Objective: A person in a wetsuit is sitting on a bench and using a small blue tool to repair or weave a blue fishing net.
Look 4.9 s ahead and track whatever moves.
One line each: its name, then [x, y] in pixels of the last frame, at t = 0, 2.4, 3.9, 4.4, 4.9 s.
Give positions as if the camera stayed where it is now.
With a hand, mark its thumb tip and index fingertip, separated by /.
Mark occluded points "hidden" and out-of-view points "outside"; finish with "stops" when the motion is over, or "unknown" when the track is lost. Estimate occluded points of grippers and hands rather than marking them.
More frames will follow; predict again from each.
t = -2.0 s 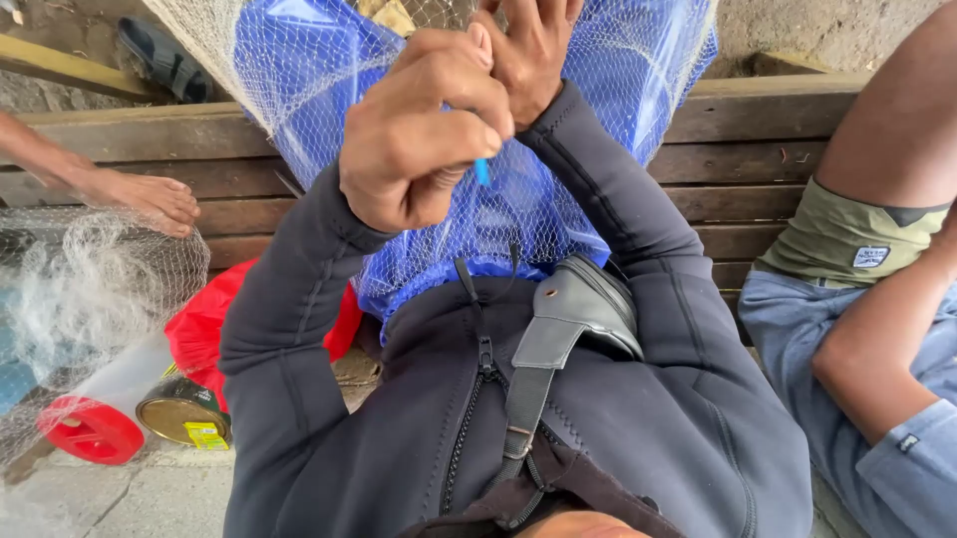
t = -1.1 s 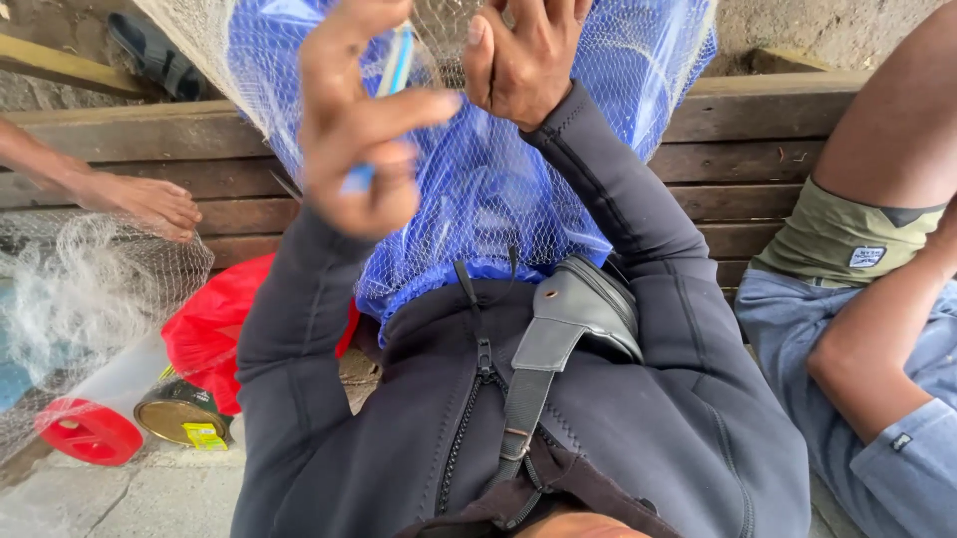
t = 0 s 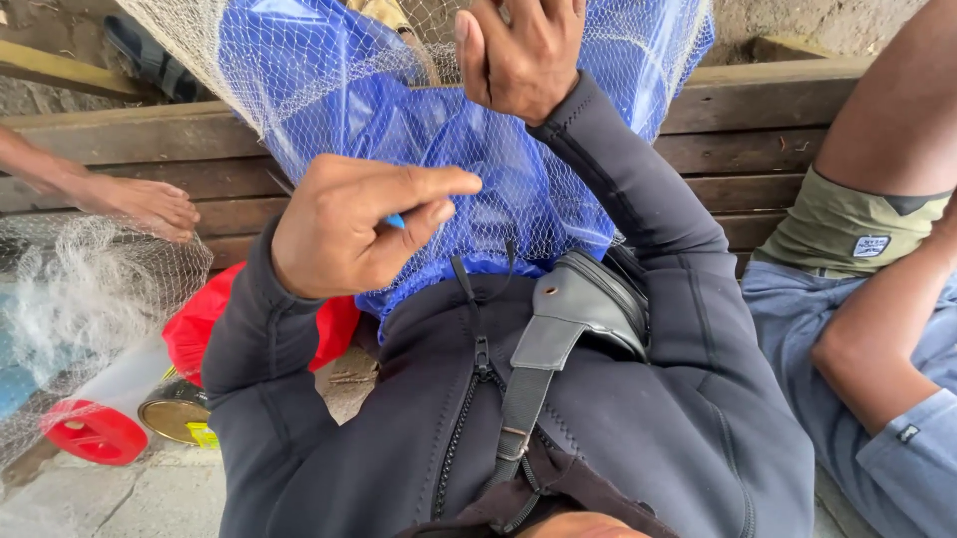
small blue netting needle: [390, 220] [454, 226] [452, 26] outside hidden
left hand: [447, 207]/[474, 182] [459, 211]/[499, 189] [503, 48]/[487, 22] outside unknown

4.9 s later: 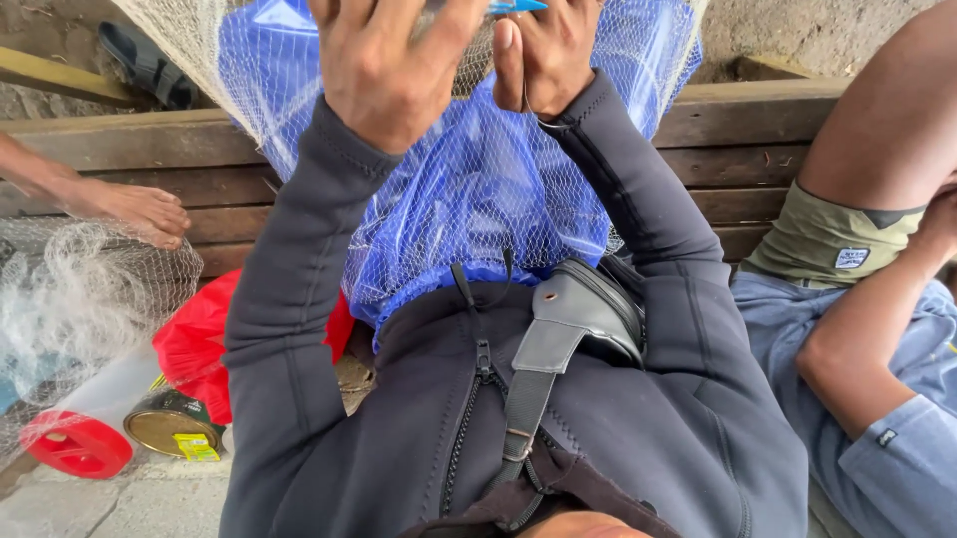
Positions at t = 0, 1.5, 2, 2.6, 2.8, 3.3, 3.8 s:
small blue netting needle: hidden [523, 10] [487, 99] [535, 127] [526, 82] [483, 116] hidden
right hand: [509, 36]/[505, 27] [512, 50]/[513, 49] [514, 23]/[505, 15] [505, 29]/outside [488, 26]/[493, 26] [499, 9]/[513, 33] [507, 10]/[493, 4]

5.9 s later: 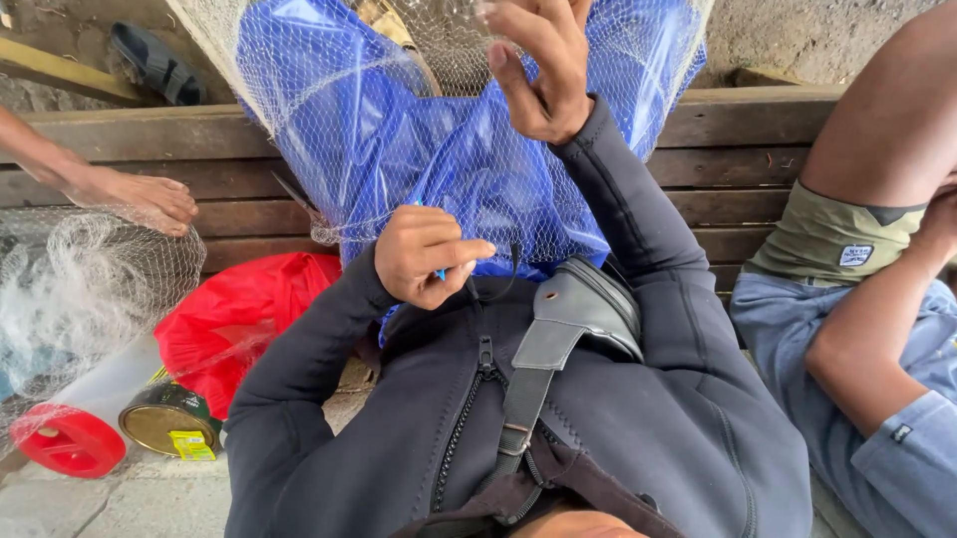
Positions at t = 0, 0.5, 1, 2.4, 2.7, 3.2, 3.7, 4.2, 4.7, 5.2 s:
small blue netting needle: [438, 269] [401, 255] [455, 188] [538, 14] [532, 15] [451, 78] [388, 33] [357, 21] [410, 108] [491, 38]
white mesh fishing net: [461, 97] [458, 94] [462, 80] [489, 62] [483, 70] [477, 72] [479, 82] [482, 80] [485, 75] [493, 89]
left hand: [467, 255]/[490, 250] [436, 234]/[454, 221] [461, 180]/[486, 149] [527, 13]/[531, 4] [576, 8]/[574, 5] [467, 87]/[462, 55] [453, 30]/outside [438, 10]/outside [428, 109]/[439, 80] [485, 34]/outside
right hand: [497, 50]/[481, 18] [526, 4]/[521, 27] [520, 18]/outside [584, 26]/[526, 5] [546, 22]/outside [519, 35]/outside outside [524, 4]/outside [560, 54]/outside [564, 70]/outside

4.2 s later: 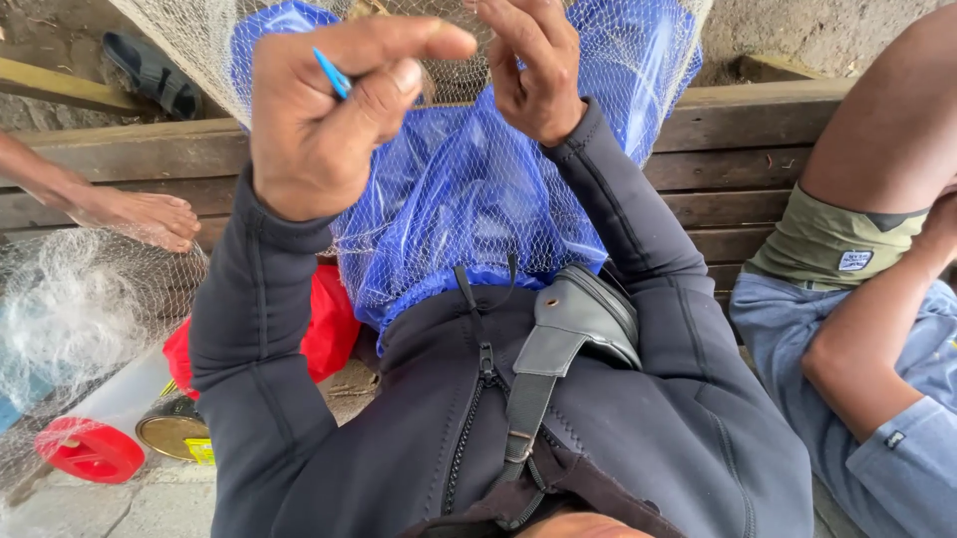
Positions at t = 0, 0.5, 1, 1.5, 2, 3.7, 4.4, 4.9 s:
small blue netting needle: [336, 79] [398, 144] [475, 75] [459, 45] [455, 50] [433, 57] [484, 88] [459, 73]
white mesh fishing net: [471, 105] [472, 108] [479, 124] [476, 123] [479, 123] [468, 128] [470, 122] [476, 120]
left hand: [417, 65]/[458, 39] [415, 144]/[426, 113] [470, 70]/[463, 37] [446, 54]/[439, 17] [443, 72]/[428, 25] [416, 40]/[416, 54] [462, 80]/[437, 83] [440, 57]/[427, 90]
right hand: [512, 24]/[482, 2] [546, 87]/[509, 14] [550, 104]/[531, 26] [528, 114]/[507, 38] [522, 118]/[499, 43] [515, 124]/[483, 50] [509, 116]/[483, 45] [522, 110]/[494, 39]

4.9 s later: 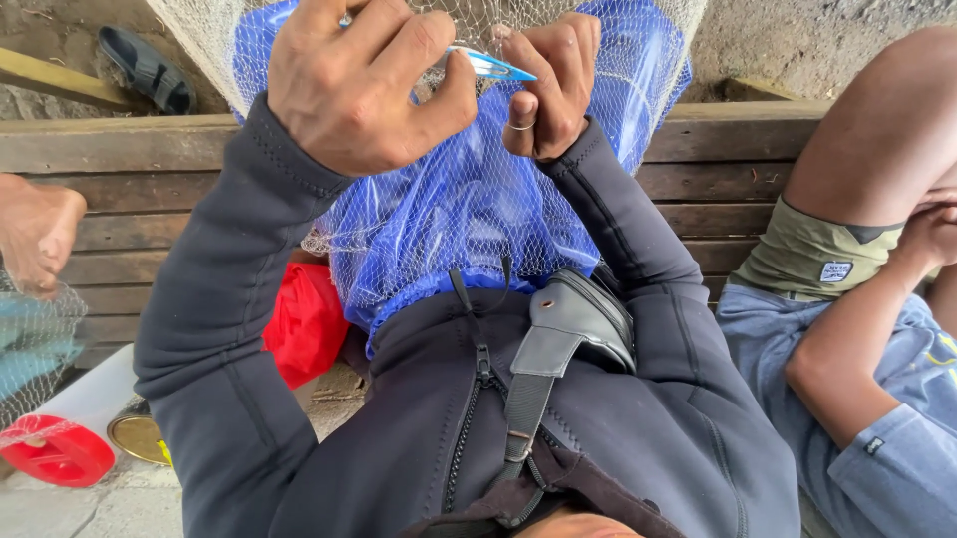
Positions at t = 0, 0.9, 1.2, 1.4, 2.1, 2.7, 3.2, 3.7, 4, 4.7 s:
small blue netting needle: [467, 60] [438, 90] [435, 96] [440, 92] [401, 101] [415, 77] [422, 75] [428, 79] [436, 80] [412, 59]
white mesh fishing net: [478, 114] [475, 117] [473, 119] [469, 119] [455, 118] [461, 108] [465, 103] [470, 96] [473, 97] [458, 85]
left hand: [449, 43]/[434, 75] [433, 98]/[439, 102] [435, 101]/[443, 97] [428, 95]/[435, 92] [367, 99]/[394, 111] [402, 84]/[439, 54] [414, 75]/[451, 90] [419, 49]/[444, 42] [434, 43]/[448, 47] [409, 17]/[418, 16]
right hand: [523, 105]/[499, 35] [513, 123]/[486, 55] [507, 127]/[479, 61] [504, 128]/[478, 57] [499, 124]/[476, 55] [528, 86]/[507, 19] [524, 85]/[505, 16] [525, 82]/[505, 16] [524, 80]/[504, 12] [509, 60]/outside

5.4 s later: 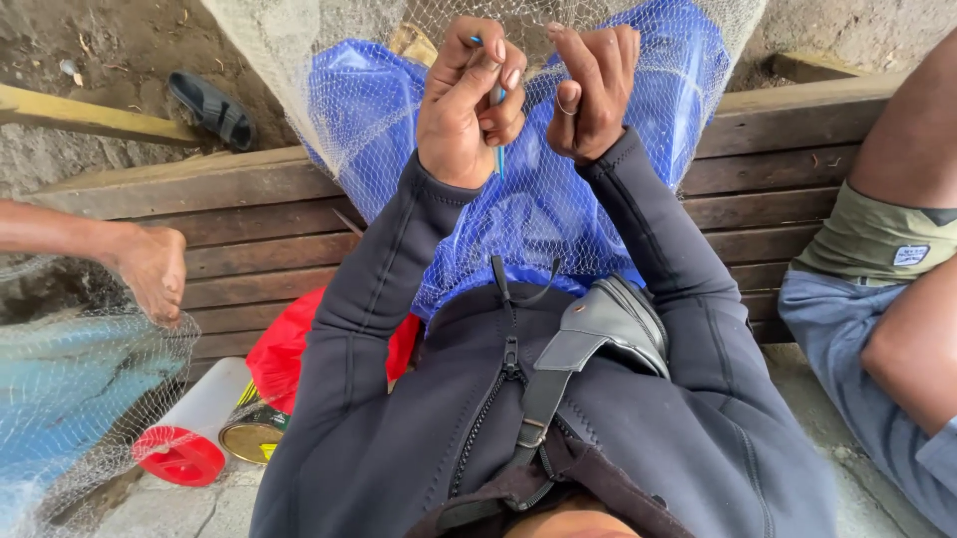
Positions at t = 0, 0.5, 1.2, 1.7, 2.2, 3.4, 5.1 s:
small blue netting needle: [496, 99] [525, 130] [403, 220] [515, 168] [516, 131] [559, 148] hidden
white mesh fishing net: [528, 114] [516, 123] [533, 137] [538, 155] [534, 164] [541, 156] [523, 129]
left hand: [493, 54]/[500, 65] [520, 119]/[547, 87] [417, 225]/[440, 191] [504, 179]/[502, 164] [486, 156]/[508, 124] [536, 125]/[518, 134] [545, 182]/[568, 156]
right hand: [569, 89]/[549, 31] [600, 87]/[577, 17] [619, 108]/[604, 37] [601, 172]/[581, 106] [578, 177]/[563, 113] [583, 168]/[561, 114] [582, 41]/[591, 21]

